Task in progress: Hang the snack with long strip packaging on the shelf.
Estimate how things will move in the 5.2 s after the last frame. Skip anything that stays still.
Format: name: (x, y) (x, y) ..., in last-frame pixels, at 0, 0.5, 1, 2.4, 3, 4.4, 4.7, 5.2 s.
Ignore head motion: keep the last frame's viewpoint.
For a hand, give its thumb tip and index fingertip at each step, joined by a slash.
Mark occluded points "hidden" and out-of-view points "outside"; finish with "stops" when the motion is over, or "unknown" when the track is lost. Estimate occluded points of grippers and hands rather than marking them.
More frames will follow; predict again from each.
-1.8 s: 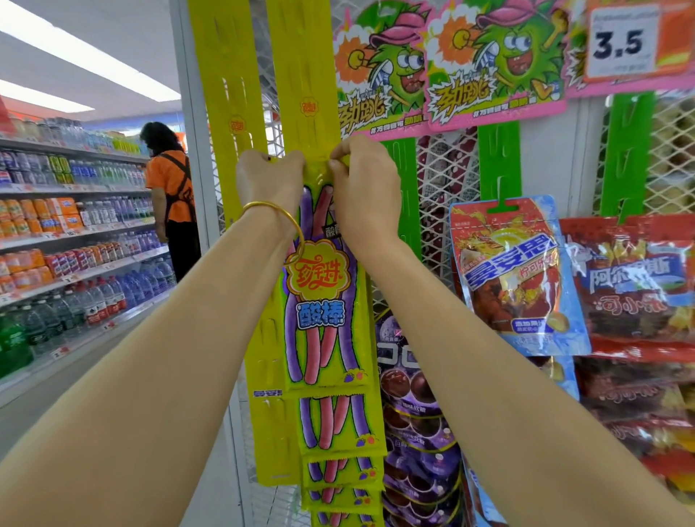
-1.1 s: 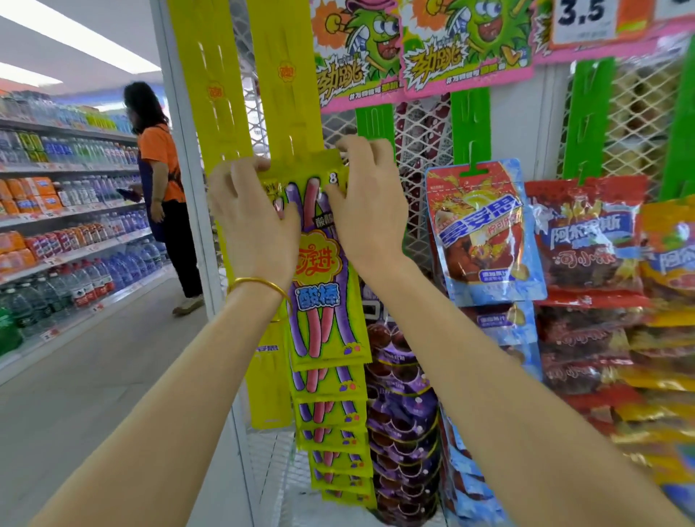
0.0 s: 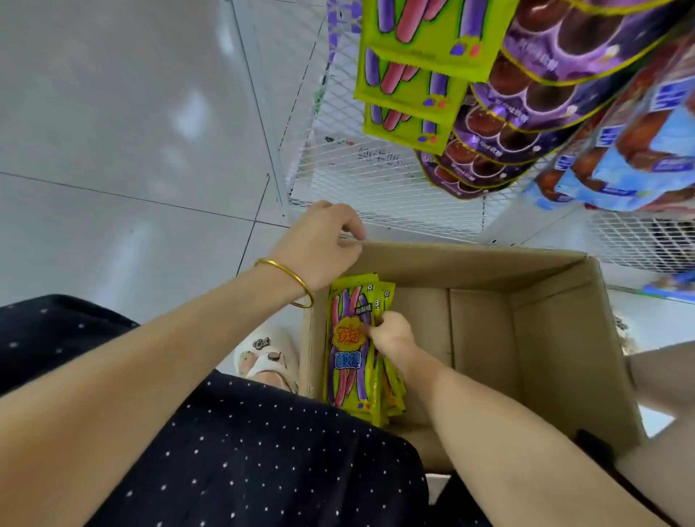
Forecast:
green packet of purple-pink candy sticks: (352, 346) (430, 285) hidden hidden hidden hidden hidden hidden
green packet of purple-pink candy sticks: hidden (465, 458) (465, 458) hidden hidden (353, 353) (353, 353) (426, 257)
left hand: (355, 240)/(365, 235) (412, 243)/(382, 213) unknown
right hand: (359, 324)/(369, 329) (446, 274)/(435, 255) unknown

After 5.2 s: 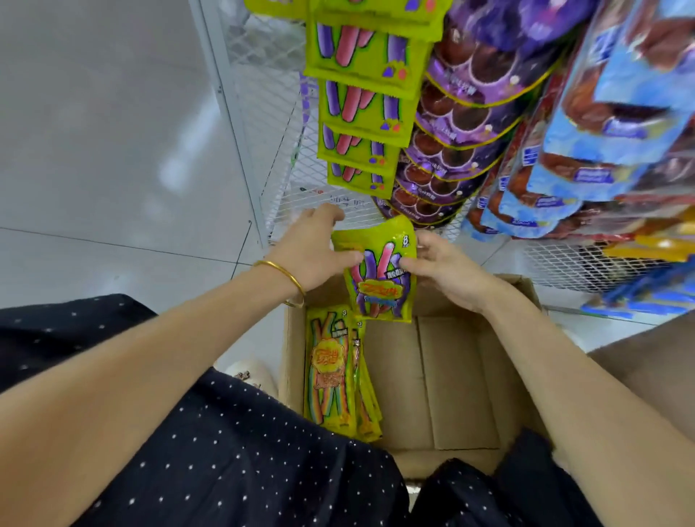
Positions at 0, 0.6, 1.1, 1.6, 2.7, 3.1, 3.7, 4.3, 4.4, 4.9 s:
green packet of purple-pink candy sticks: (380, 277) outside hidden hidden hidden hidden hidden hidden hidden hidden
green packet of rainbow candy strips: (329, 364) (329, 364) (329, 364) (329, 364) (329, 364) (329, 364) (329, 364) (325, 363) (324, 362) (338, 275)

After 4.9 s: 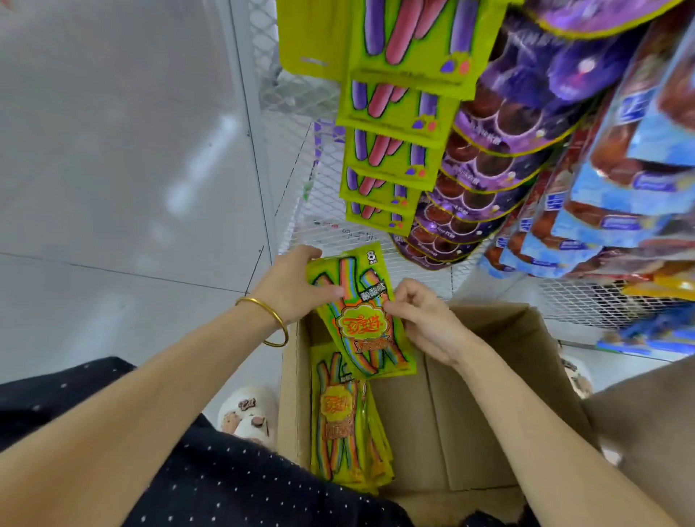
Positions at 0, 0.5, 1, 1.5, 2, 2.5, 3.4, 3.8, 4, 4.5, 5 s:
green packet of rainbow candy strips: (362, 315) (338, 204) (322, 127) (301, 133) (307, 140) (321, 147) (308, 148) stops
green packet of rainbow candy strips: (339, 413) (339, 413) (339, 413) (339, 413) (339, 413) (339, 413) (339, 413) (331, 402) (330, 404) (345, 347) (405, 237)
left hand: (345, 286)/(324, 251) (269, 8)/(276, 15) outside outside outside outside (281, 71)/(278, 53) (307, 250)/(306, 247) (312, 265)/(312, 266) (336, 287)/(324, 268) (355, 196)/(356, 192)
right hand: (378, 308)/(400, 305) (338, 137)/(319, 77) (344, 60)/outside (318, 61)/outside (321, 61)/outside (325, 57)/outside (372, 267)/(365, 244) (345, 381)/(352, 375) (345, 379)/(355, 371) (365, 336)/(373, 336) (392, 209)/(431, 194)

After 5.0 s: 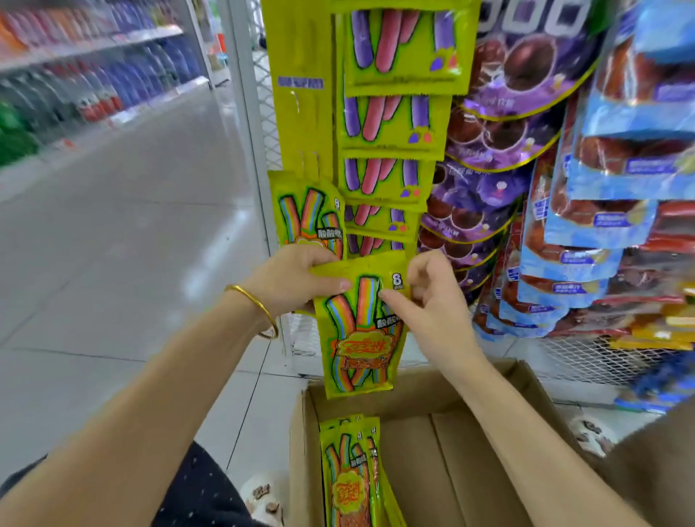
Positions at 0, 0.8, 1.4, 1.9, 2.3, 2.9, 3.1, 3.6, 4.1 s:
green packet of rainbow candy strips: (364, 326) (325, 195) (312, 208) (319, 216) (319, 223) (313, 234) (312, 233) (311, 230) (306, 207)
left hand: (349, 284)/(350, 280) (305, 44)/(288, 86) (297, 67)/(286, 101) (286, 94)/(294, 95) (289, 95)/(301, 87) (290, 129)/(305, 102) (287, 122)/(293, 109) (271, 120)/(263, 104) (324, 317)/(304, 300)
right hand: (378, 292)/(404, 281) (339, 122)/(326, 81) (333, 119)/(322, 83) (335, 121)/(323, 81) (334, 125)/(323, 85) (332, 158)/(326, 121) (320, 160)/(330, 121) (328, 179)/(336, 156) (381, 337)/(371, 325)

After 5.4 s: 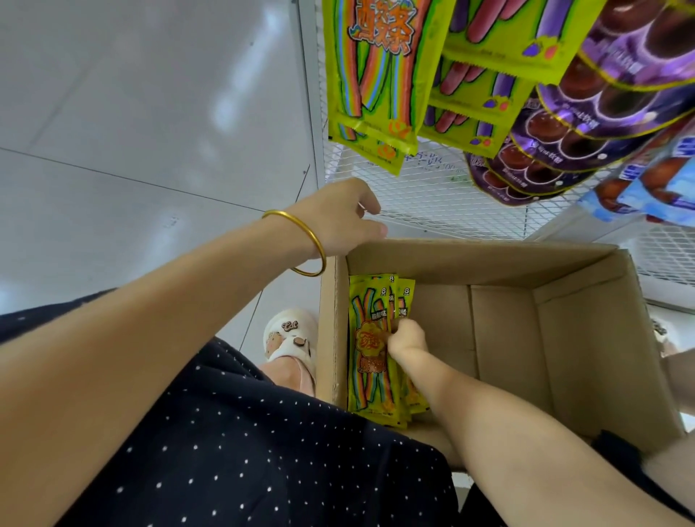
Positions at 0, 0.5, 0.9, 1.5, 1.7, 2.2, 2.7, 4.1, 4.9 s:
green packet of rainbow candy strips: (372, 348) (436, 259) (594, 139) hidden hidden hidden hidden outside outside
left hand: (389, 222)/(382, 205) (419, 212)/(394, 174) (448, 80)/(459, 70) unknown
right hand: (384, 330)/(394, 323) (451, 252)/(442, 248) (512, 77)/outside unknown

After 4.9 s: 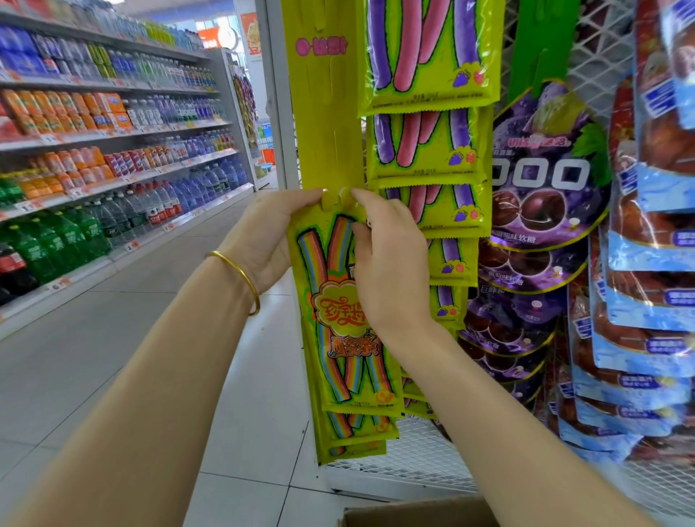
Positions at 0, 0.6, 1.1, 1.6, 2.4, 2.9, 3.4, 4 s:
green packet of rainbow candy strips: (343, 306) (343, 309) (341, 309) (340, 290) stops
green packet of rainbow candy strips: outside outside outside outside outside outside (381, 411) (334, 239)
left hand: (324, 195)/(342, 199) (320, 191)/(315, 191) (307, 232)/(317, 220) (350, 408)/(350, 382) (364, 495)/(371, 487) (389, 487)/(389, 474) (333, 278)/(338, 284) (308, 112)/(316, 121)
right hand: (362, 224)/(352, 180) (363, 239)/(355, 209) (369, 265)/(364, 235) (424, 419)/(414, 401) outside outside/(415, 526) (395, 321)/(374, 314) (364, 161)/(342, 113)

